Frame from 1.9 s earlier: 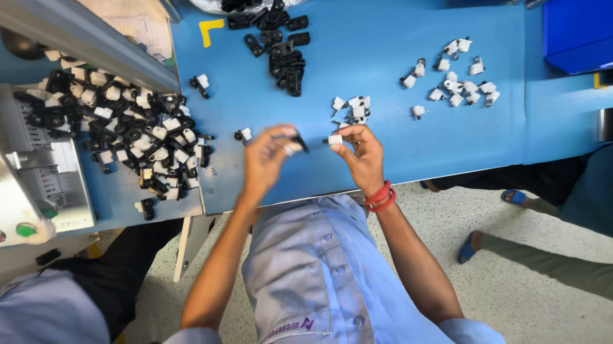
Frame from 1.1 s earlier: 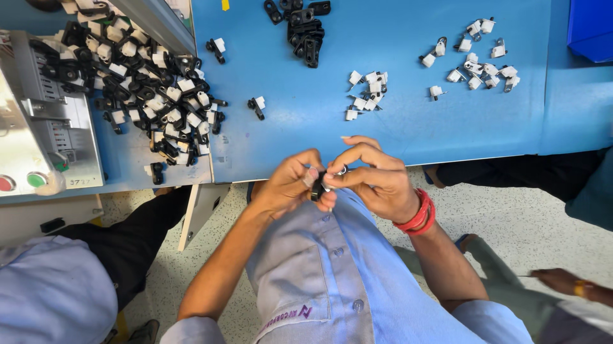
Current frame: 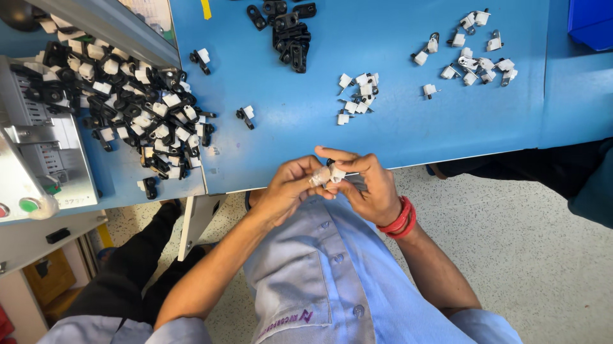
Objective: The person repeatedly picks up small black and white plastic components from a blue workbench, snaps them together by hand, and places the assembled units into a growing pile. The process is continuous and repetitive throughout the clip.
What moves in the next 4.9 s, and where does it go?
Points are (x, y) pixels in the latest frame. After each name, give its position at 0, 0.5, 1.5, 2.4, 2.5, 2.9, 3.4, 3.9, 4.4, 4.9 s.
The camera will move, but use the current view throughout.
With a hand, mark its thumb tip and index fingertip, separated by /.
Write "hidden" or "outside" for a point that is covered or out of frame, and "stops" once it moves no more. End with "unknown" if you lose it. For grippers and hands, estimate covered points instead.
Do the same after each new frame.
black plastic link: (330, 168) (320, 160) (324, 163) (328, 152) (327, 154) (327, 155) (325, 154) (310, 164) (229, 112) (236, 119)
white plastic block with metal tab: (337, 174) (335, 168) (334, 175) (330, 168) (329, 169) (330, 170) (330, 169) (321, 171) (272, 144) (227, 118)
white plastic block with metal tab: (345, 81) (345, 81) (345, 81) (345, 81) (345, 81) (345, 81) (345, 81) (345, 81) (344, 83) (328, 137)
left hand: (326, 172)/(331, 172) (314, 169)/(317, 162) (306, 167)/(317, 157) (312, 165)/(316, 163) (310, 160)/(318, 164) (309, 162)/(315, 165) (305, 155)/(312, 162) (299, 159)/(304, 155) (256, 124)/(248, 115) (286, 70)/(283, 60)
right hand: (333, 178)/(342, 162) (328, 169)/(342, 155) (333, 181)/(334, 165) (324, 177)/(334, 158) (324, 178)/(335, 158) (323, 178)/(335, 159) (324, 176)/(333, 157) (324, 177)/(316, 159) (333, 93)/(346, 79) (328, 147)/(327, 131)

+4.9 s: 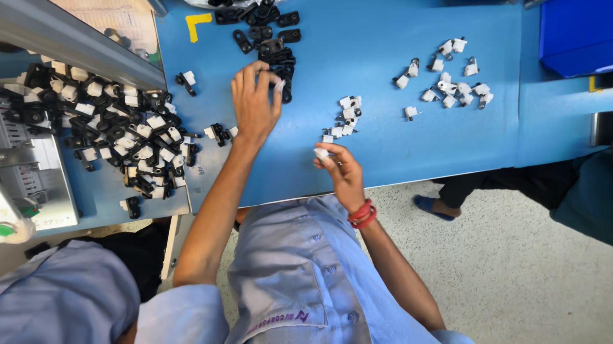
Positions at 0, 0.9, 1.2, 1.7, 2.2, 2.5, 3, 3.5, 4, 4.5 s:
black plastic link: (272, 80) (292, 130) (318, 162) (327, 176) (324, 220) (347, 191) (339, 185) (337, 177) (332, 154) (329, 160)
white plastic block with metal tab: (321, 153) (341, 165) (338, 160) (346, 179) (350, 222) (360, 191) (343, 198) (349, 182) (346, 160) (339, 167)
left hand: (280, 86)/(278, 76) (289, 131)/(283, 118) (312, 168)/(316, 150) (318, 188)/(323, 164) (318, 197)/(332, 201) (331, 201)/(325, 190) (326, 198)/(333, 185) (325, 186)/(330, 179) (318, 165)/(322, 160) (312, 156)/(319, 160)
right hand: (321, 161)/(320, 146) (330, 167)/(333, 156) (329, 166)/(330, 153) (340, 183)/(342, 169) (355, 219)/(349, 217) (361, 195)/(356, 184) (335, 204)/(350, 188) (336, 186)/(354, 172) (336, 169)/(352, 157) (336, 176)/(336, 160)

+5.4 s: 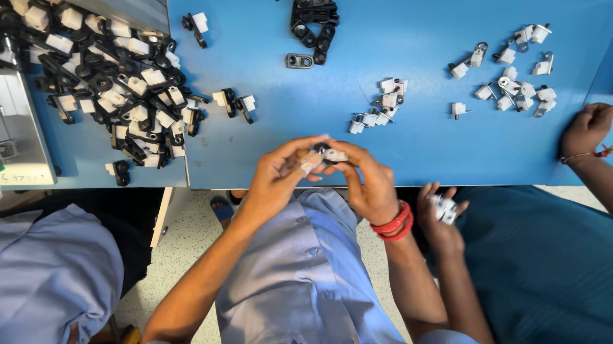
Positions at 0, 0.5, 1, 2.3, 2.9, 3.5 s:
black plastic link: (323, 151) (290, 135) (261, 121) stops
white plastic block with metal tab: (335, 155) (297, 133) (263, 114) stops
black plastic link: (299, 61) (299, 61) (321, 156) (328, 211) (341, 207) (330, 186)
white plastic block with metal tab: (356, 127) (353, 130) (341, 154) (341, 201) (356, 198) (341, 192)
left hand: (310, 163)/(318, 137) (275, 118)/(268, 91) (321, 160)/(323, 137) (317, 197)/(325, 177) (321, 194)/(331, 187) (318, 178)/(324, 173)
right hand: (338, 163)/(335, 139) (346, 134)/(349, 122) (346, 160)/(348, 146) (333, 215)/(346, 190) (340, 202)/(370, 192) (325, 209)/(352, 190)

